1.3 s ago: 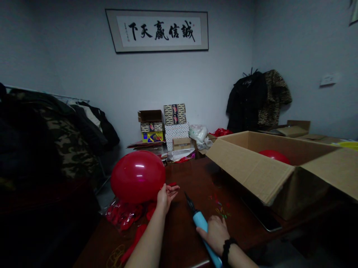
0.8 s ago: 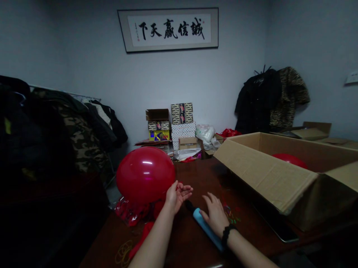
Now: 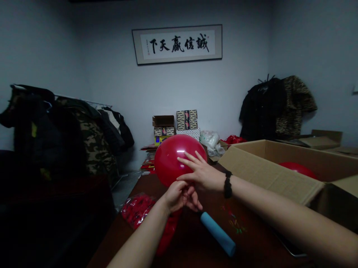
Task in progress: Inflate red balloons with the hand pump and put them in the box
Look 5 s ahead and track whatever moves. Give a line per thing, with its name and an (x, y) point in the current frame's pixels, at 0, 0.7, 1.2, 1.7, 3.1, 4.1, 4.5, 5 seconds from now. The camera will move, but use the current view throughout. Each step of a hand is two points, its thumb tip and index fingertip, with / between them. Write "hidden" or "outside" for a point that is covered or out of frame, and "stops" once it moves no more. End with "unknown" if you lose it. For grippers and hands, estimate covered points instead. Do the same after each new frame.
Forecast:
inflated red balloon: (179, 159) (205, 176) (195, 180) (187, 183) (183, 182) (179, 205) (184, 230) (187, 230)
left hand: (193, 183)/(190, 195) (193, 184)/(187, 198) (181, 188)/(185, 188) (185, 199)/(187, 194) (191, 199)/(191, 200) (178, 200)/(178, 200) (177, 207)/(178, 209) (180, 207)/(182, 210)
right hand: (193, 185)/(177, 179) (194, 182)/(193, 183) (185, 186)/(182, 184) (186, 196)/(180, 191) (227, 203)/(229, 200) (182, 190)/(182, 191) (182, 201)/(181, 202) (186, 206)/(185, 206)

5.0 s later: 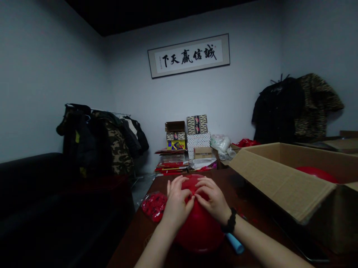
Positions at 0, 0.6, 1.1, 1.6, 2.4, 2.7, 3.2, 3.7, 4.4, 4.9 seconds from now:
inflated red balloon: (197, 214) (201, 213) (198, 203) (200, 204) (200, 207) (198, 207) (200, 206) (198, 206) (191, 211) (189, 214)
left hand: (192, 196)/(193, 199) (193, 198)/(196, 199) (196, 201)/(199, 202) (194, 200)/(198, 202) (191, 202)/(199, 198) (194, 208)/(202, 208) (193, 207)/(198, 206) (189, 207)/(192, 209) (182, 194)/(185, 201) (183, 194)/(187, 187)
right hand: (197, 195)/(196, 196) (204, 199)/(196, 193) (198, 192)/(196, 184) (196, 203)/(193, 197) (198, 205)/(195, 204) (198, 207)/(195, 206) (196, 207)/(194, 207) (194, 208)/(192, 208) (195, 201)/(195, 201) (194, 204)/(194, 205)

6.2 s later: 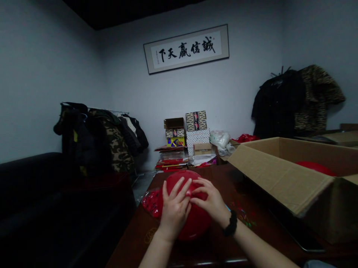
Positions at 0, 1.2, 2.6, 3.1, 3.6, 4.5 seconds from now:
inflated red balloon: (186, 205) (197, 205) (199, 216) (206, 218) (192, 217) (204, 195)
left hand: (191, 200)/(195, 200) (193, 199)/(199, 197) (196, 196)/(200, 198) (191, 196)/(196, 197) (198, 201)/(203, 202) (191, 197)/(194, 195)
right hand: (191, 200)/(192, 198) (197, 198)/(193, 197) (200, 192)/(200, 193) (209, 183)/(214, 186) (205, 176)/(199, 180) (197, 197)/(196, 196)

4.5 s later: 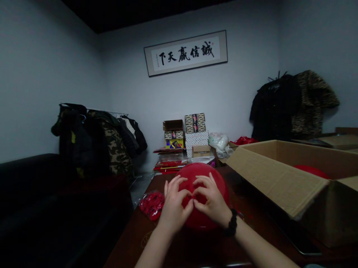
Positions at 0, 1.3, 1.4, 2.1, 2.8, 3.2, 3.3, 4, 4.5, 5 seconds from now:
inflated red balloon: (201, 197) (205, 197) (201, 197) (205, 187) (197, 218) (195, 208) (197, 209) (191, 204) (208, 187) (235, 179)
left hand: (189, 200)/(192, 197) (189, 196)/(191, 198) (188, 195)/(190, 197) (187, 198)/(189, 201) (189, 197)/(191, 198) (191, 198)/(193, 197) (189, 197)/(191, 197) (190, 201)/(195, 193) (203, 206)/(211, 204) (231, 201)/(236, 200)
right hand: (195, 200)/(194, 198) (195, 201)/(191, 199) (195, 200)/(192, 197) (195, 203)/(191, 201) (196, 198)/(194, 198) (196, 199)/(194, 198) (194, 200)/(193, 197) (198, 198)/(195, 197) (210, 202)/(204, 197) (244, 198)/(238, 201)

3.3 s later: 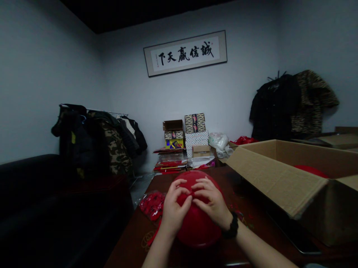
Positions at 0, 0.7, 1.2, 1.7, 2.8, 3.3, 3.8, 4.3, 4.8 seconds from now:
inflated red balloon: (197, 209) (191, 204) (207, 187) (231, 177) (266, 126) (277, 136) (284, 140) (290, 150) (290, 153)
left hand: (189, 196)/(191, 197) (190, 201)/(195, 193) (203, 205)/(211, 204) (230, 200)/(235, 199) (314, 160)/(318, 162) (315, 159)/(319, 159) (291, 151)/(295, 145) (276, 155)/(279, 148) (259, 162)/(261, 153)
right hand: (194, 200)/(193, 197) (197, 198)/(195, 197) (209, 201)/(204, 197) (243, 198)/(237, 200) (319, 152)/(329, 120) (324, 155)/(324, 130) (335, 141)/(340, 124) (305, 144)/(308, 130) (275, 159)/(273, 144)

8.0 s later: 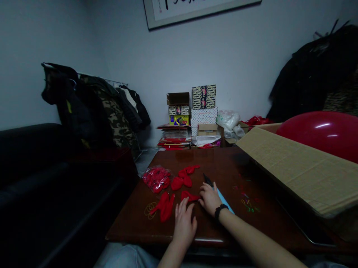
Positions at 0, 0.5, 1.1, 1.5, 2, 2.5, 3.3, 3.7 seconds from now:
blue hand pump: (222, 199) (222, 199) (218, 198) (220, 200) (219, 207) (219, 207) (220, 205) (221, 204)
uninflated red balloon: (189, 197) (190, 198) (197, 190) (197, 173) (197, 168) (198, 168) (210, 172) (210, 170)
left hand: (192, 219)/(196, 205) (194, 197)/(199, 200) (197, 184)/(196, 186) (194, 173)/(194, 173) (191, 168)/(192, 168) (192, 168)/(192, 167) (201, 172)/(203, 173) (205, 173)/(206, 174)
right hand: (200, 200)/(199, 198) (201, 200)/(198, 199) (213, 198)/(219, 191) (219, 201)/(222, 196) (220, 210)/(220, 201) (221, 211)/(221, 202) (223, 208)/(223, 200) (224, 207)/(224, 200)

